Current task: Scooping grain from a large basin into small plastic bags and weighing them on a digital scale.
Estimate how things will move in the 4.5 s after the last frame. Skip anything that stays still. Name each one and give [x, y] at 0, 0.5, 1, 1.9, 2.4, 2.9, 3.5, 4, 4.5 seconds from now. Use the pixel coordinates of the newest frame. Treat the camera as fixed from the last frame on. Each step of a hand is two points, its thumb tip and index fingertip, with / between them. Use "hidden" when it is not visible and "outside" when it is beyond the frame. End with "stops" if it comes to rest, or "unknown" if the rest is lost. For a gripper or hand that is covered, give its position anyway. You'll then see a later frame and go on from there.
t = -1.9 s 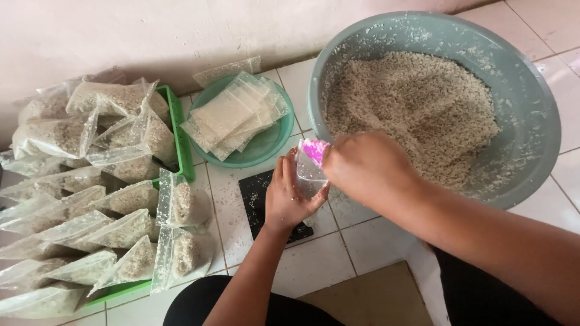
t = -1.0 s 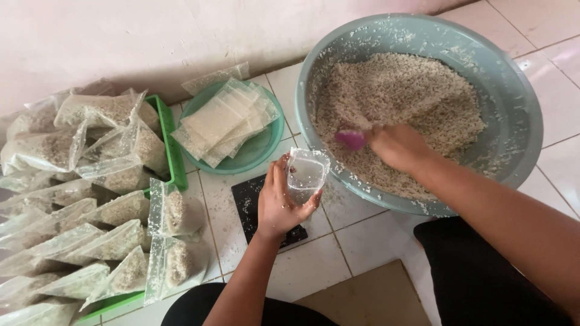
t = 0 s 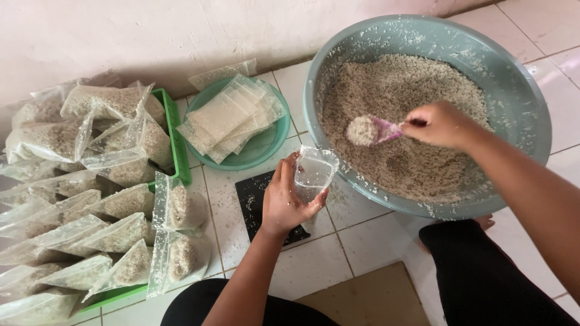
pink plastic scoop: [377, 131] [345, 137] [327, 156] [405, 155] [366, 161] [367, 163] [369, 168] stops
small clear plastic bag: [314, 176] [314, 178] [316, 177] [312, 176] [315, 176] [317, 178] [311, 184] [311, 193] [318, 205]
left hand: [329, 193]/[300, 158] [329, 192]/[301, 154] [329, 193]/[300, 155] [325, 190]/[296, 156] [328, 194]/[299, 158] [330, 194]/[302, 158] [331, 200]/[307, 161] [328, 213]/[313, 176] [320, 198]/[303, 204]
right hand: [407, 130]/[411, 138] [380, 136]/[386, 137] [358, 160]/[369, 164] [427, 150]/[435, 156] [375, 164]/[384, 173] [350, 151]/[347, 149] [327, 189]/[332, 191] [329, 204]/[339, 211] [340, 219]/[343, 219]

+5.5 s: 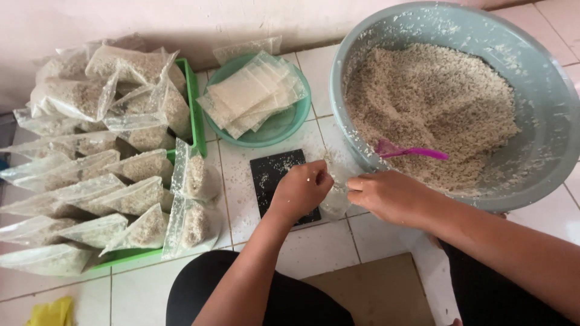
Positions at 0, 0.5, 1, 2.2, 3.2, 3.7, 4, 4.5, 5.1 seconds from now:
pink plastic scoop: [397, 151] [395, 151] [395, 151] [408, 131] [372, 160] [357, 168] [354, 167] [405, 107] [401, 138]
left hand: [324, 181]/[319, 186] [334, 183]/[320, 187] [319, 157]/[307, 172] [331, 176]/[321, 164] [323, 175]/[314, 183] [324, 177]/[319, 179] [324, 178]/[318, 180] [308, 168]/[302, 174] [311, 174]/[302, 180]
right hand: [367, 194]/[357, 200] [365, 167]/[366, 166] [410, 157]/[412, 159] [437, 141]/[432, 135] [407, 153]/[395, 152] [388, 166]/[386, 175] [389, 169]/[386, 174] [451, 106]/[443, 105] [413, 146]/[410, 149]

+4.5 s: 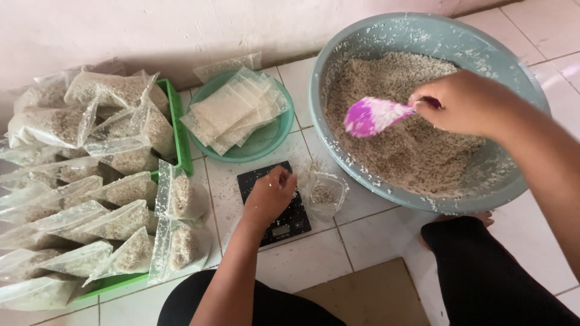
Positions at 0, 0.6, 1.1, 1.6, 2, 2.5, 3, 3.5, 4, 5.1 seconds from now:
pink plastic scoop: [377, 115] [374, 144] [387, 143] [388, 128] [356, 161] [334, 175] [342, 162] [395, 126] [391, 153] [354, 166]
left hand: [295, 178]/[289, 184] [298, 183]/[290, 189] [297, 183]/[290, 188] [298, 172]/[287, 187] [315, 189]/[304, 185] [313, 185]/[306, 186] [301, 173]/[296, 181] [287, 176]/[287, 175] [292, 173]/[288, 169] [313, 184]/[307, 186]
right hand: [426, 111]/[418, 110] [396, 149]/[394, 152] [416, 146]/[408, 148] [432, 127]/[426, 128] [394, 151]/[395, 156] [363, 170]/[366, 179] [383, 148]/[391, 160] [421, 133]/[421, 137] [416, 151]/[420, 162] [392, 153]/[399, 165]

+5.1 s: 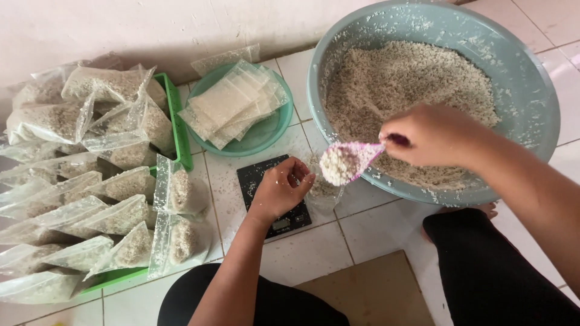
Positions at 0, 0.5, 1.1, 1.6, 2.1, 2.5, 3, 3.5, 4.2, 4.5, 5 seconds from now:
pink plastic scoop: [353, 158] [335, 170] [342, 151] [403, 139] [393, 155] [394, 154] [392, 129] [358, 107] [361, 125] [362, 133] [377, 138]
left hand: [312, 177]/[306, 180] [311, 178]/[307, 175] [294, 160]/[288, 171] [284, 170]/[288, 165] stops
right hand: [392, 145]/[400, 157] [372, 163]/[373, 172] [371, 144]/[383, 145] [439, 143]/[439, 146] [422, 150]/[426, 159] [425, 154]/[430, 159] [424, 132]/[429, 133] [390, 114]/[387, 110] [387, 129]/[388, 137] [386, 132]/[391, 140] [404, 144]/[407, 148]

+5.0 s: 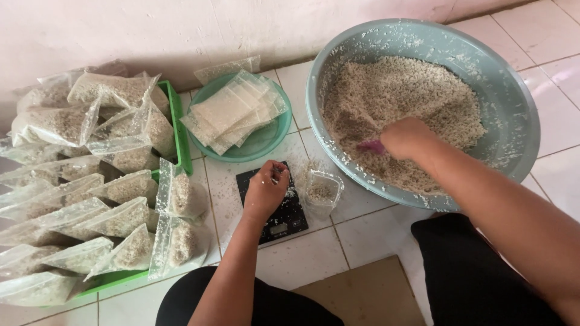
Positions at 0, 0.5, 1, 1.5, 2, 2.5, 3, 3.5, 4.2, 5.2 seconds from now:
pink plastic scoop: [372, 147] [383, 153] [387, 153] [392, 153] [392, 153] [392, 153] [392, 153] [392, 153] [392, 153] [386, 155]
small clear plastic bag: [322, 192] [322, 192] [322, 192] [320, 194] [313, 192] [270, 192] [267, 196] stops
left hand: [285, 174]/[285, 172] [286, 174]/[286, 172] [292, 179]/[290, 181] [314, 199]/[303, 211] [293, 196]/[294, 205] [243, 195]/[248, 200] [233, 192]/[239, 212] [258, 222]/[247, 211] [271, 220]/[252, 196] [253, 215]/[245, 219]
right hand: [397, 153]/[400, 156] [401, 151]/[408, 161] [369, 163]/[376, 164] [333, 182]/[337, 174] [325, 178]/[331, 174] [282, 176]/[287, 173] [279, 175]/[291, 173] [300, 193]/[294, 178] [290, 207]/[286, 183] [399, 143]/[404, 148]

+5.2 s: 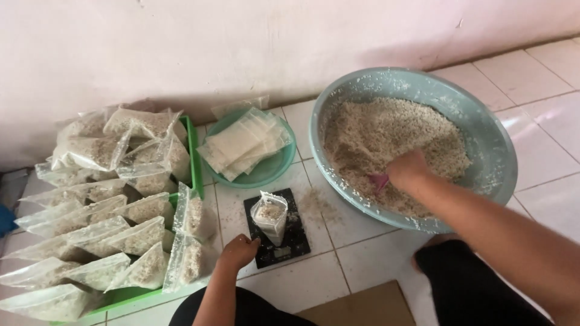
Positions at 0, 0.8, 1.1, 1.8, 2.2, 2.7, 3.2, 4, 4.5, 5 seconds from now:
pink plastic scoop: [380, 182] [382, 177] [382, 161] [281, 191] [268, 200] [266, 201] [276, 194] [276, 198] [271, 203] [267, 207]
left hand: [257, 238]/[249, 244] [257, 238]/[247, 246] [241, 221]/[235, 225] [249, 211]/[243, 208] [251, 211]/[244, 208] [248, 207]/[244, 205] [228, 211]/[226, 209] [231, 211]/[229, 209] [258, 212]/[254, 214] [256, 213]/[254, 217]
right hand: [391, 171]/[396, 176] [403, 177]/[406, 176] [409, 159]/[408, 164] [317, 185]/[315, 188] [301, 197]/[305, 204] [302, 204]/[304, 210] [311, 191]/[313, 188] [312, 188]/[320, 195] [301, 198]/[306, 202] [294, 207]/[298, 207]

